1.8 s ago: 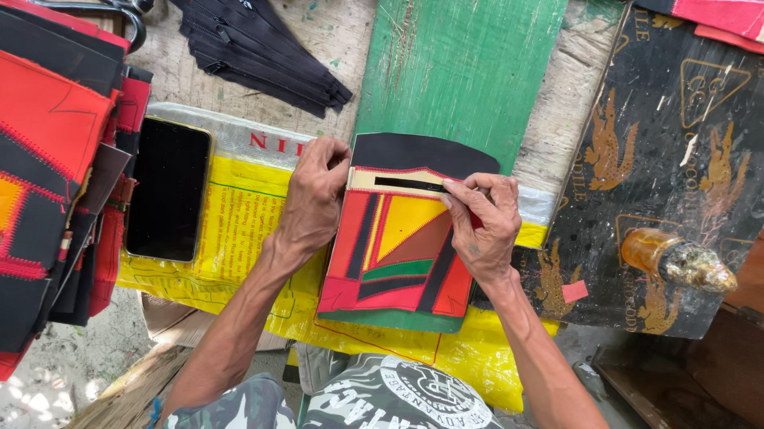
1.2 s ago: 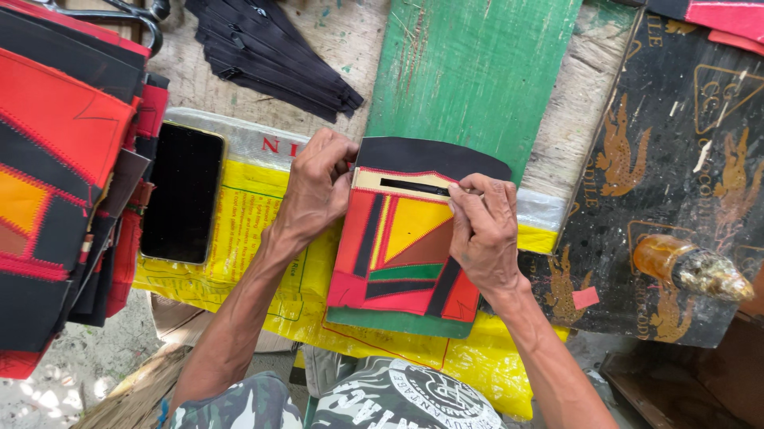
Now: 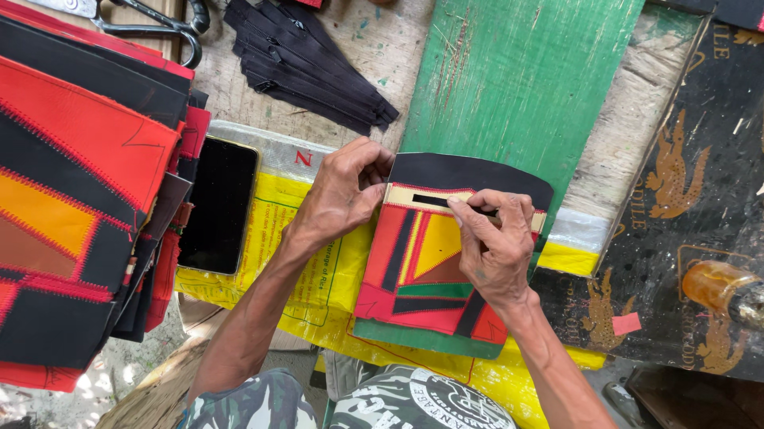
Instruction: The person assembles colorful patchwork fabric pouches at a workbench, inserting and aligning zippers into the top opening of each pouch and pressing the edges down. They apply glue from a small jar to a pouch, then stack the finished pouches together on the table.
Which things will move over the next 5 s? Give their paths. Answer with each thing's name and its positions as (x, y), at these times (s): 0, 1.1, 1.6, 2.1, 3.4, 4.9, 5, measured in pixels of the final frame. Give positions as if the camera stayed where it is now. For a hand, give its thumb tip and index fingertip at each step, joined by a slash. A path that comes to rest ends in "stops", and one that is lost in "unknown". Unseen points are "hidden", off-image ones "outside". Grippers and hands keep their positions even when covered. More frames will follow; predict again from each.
patchwork pouch panel with zipper slot: (448, 248) (447, 241) (446, 241) (446, 248) (466, 266) (459, 273) (457, 272)
left hand: (380, 187)/(390, 170) (380, 184)/(391, 163) (377, 182)/(390, 162) (401, 190)/(379, 183) (475, 221)/(477, 217) (425, 219)/(426, 212) (424, 219)/(425, 212)
right hand: (457, 214)/(452, 200) (426, 206)/(423, 191) (416, 206)/(415, 189) (417, 204)/(419, 188) (532, 233)/(532, 220) (459, 293)/(464, 281) (459, 294)/(454, 267)

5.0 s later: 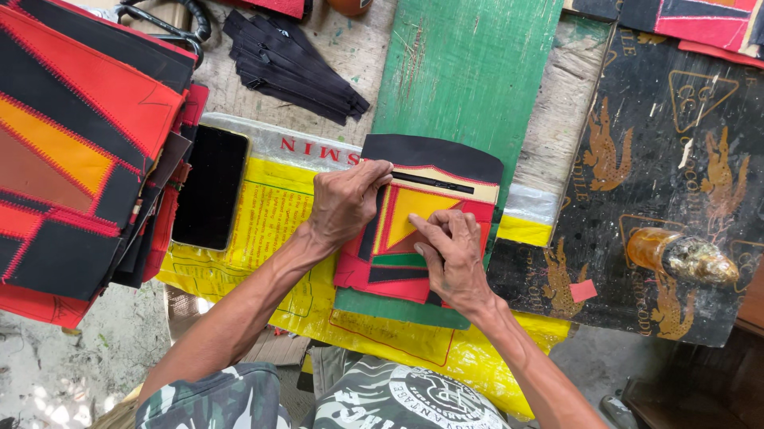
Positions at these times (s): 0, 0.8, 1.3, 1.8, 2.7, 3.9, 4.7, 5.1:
left hand: (386, 176)/(386, 168) (384, 191)/(388, 174) (385, 264)/(404, 238) (387, 267)/(401, 247) (395, 246)/(415, 222) (396, 250)/(411, 222) stops
right hand: (422, 247)/(415, 221) (424, 246)/(411, 225) (424, 243)/(426, 231) stops

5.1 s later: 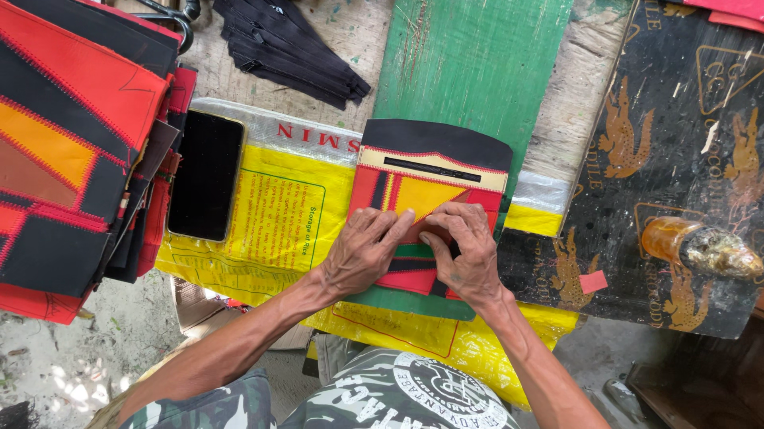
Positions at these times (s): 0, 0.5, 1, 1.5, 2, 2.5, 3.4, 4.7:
patchwork pouch panel with zipper slot: (427, 211) (427, 211) (427, 210) (420, 224) (448, 214) (442, 140) (441, 128) (444, 132)
left hand: (395, 241)/(411, 210) (396, 242)/(412, 213) (392, 228)/(388, 195) (376, 162)/(360, 128) (372, 158)/(351, 118) (374, 195)/(375, 181) (377, 172)/(388, 152) (406, 167)/(393, 123)
right hand: (426, 235)/(431, 221) (426, 236)/(432, 221) (420, 255)/(409, 238) (492, 194)/(519, 163) (545, 208)/(601, 164) (514, 215)/(519, 205) (463, 199)/(465, 183) (472, 186)/(503, 174)

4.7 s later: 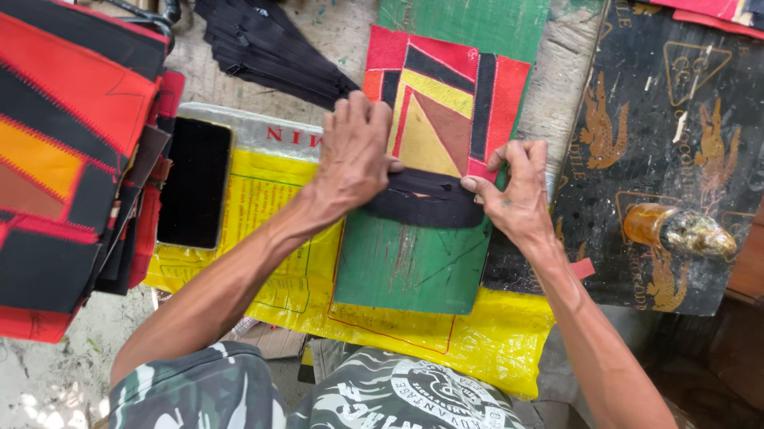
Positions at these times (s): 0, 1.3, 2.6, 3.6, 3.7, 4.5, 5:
patchwork pouch panel with zipper slot: (437, 129) (437, 131) (435, 136) (438, 148) (444, 153) (433, 206) (430, 186)
left hand: (400, 165)/(387, 121) (384, 184)/(376, 145) (367, 165)/(360, 132) (358, 157)/(372, 151) (357, 162)/(388, 152) (400, 226)/(400, 210) (398, 242)/(403, 227)
right hand: (466, 181)/(495, 168) (465, 198)/(492, 174) (478, 190)/(502, 179) (492, 202)/(522, 161) (509, 211)/(519, 171) (482, 244)/(482, 231) (444, 213)/(452, 195)

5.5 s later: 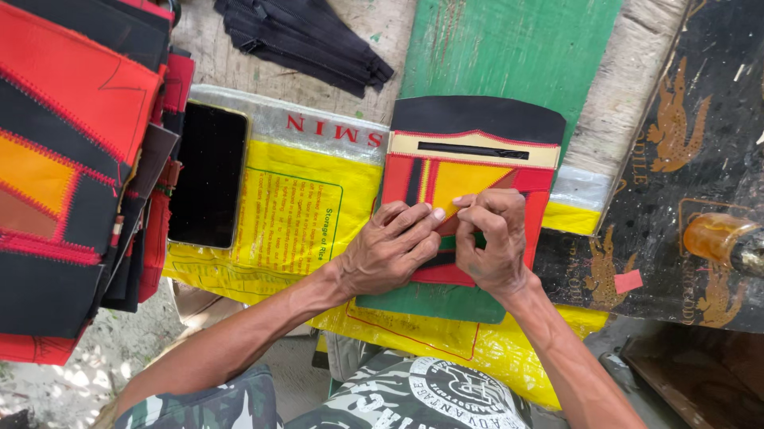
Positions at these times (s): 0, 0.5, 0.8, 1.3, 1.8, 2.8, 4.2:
patchwork pouch panel with zipper slot: (468, 191) (476, 189) (479, 188) (480, 187) (480, 186) (480, 186) (456, 178)
left hand: (424, 250)/(431, 238) (419, 251)/(424, 238) (417, 252)/(422, 237) (415, 253)/(420, 238) (415, 254)/(420, 238) (415, 254)/(420, 238) (396, 204)/(391, 166)
right hand: (465, 208)/(467, 207) (455, 210)/(459, 213) (453, 209)/(454, 211) (450, 209)/(453, 210) (453, 209)/(453, 211) (452, 211)/(452, 212) (494, 263)/(497, 266)

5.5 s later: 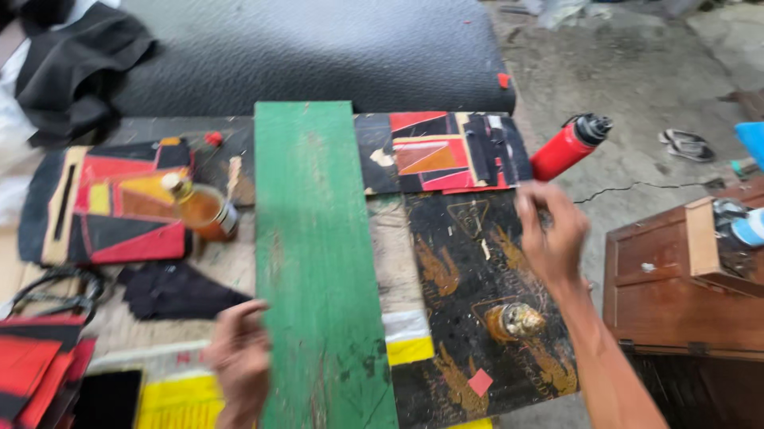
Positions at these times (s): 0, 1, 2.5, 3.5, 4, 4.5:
black zipper: (480, 149) (486, 141) (312, 320) (315, 324) (303, 328) (320, 320)
left hand: (255, 325)/(258, 304) (444, 155)/(434, 123) (312, 319)/(305, 312) (326, 321)/(318, 311) (280, 322)/(271, 317) (341, 281)/(342, 252)
right hand: (525, 197)/(523, 193) (499, 159)/(483, 150) (349, 320)/(350, 284) (347, 321)/(344, 303) (332, 325)/(330, 306) (464, 183)/(476, 178)

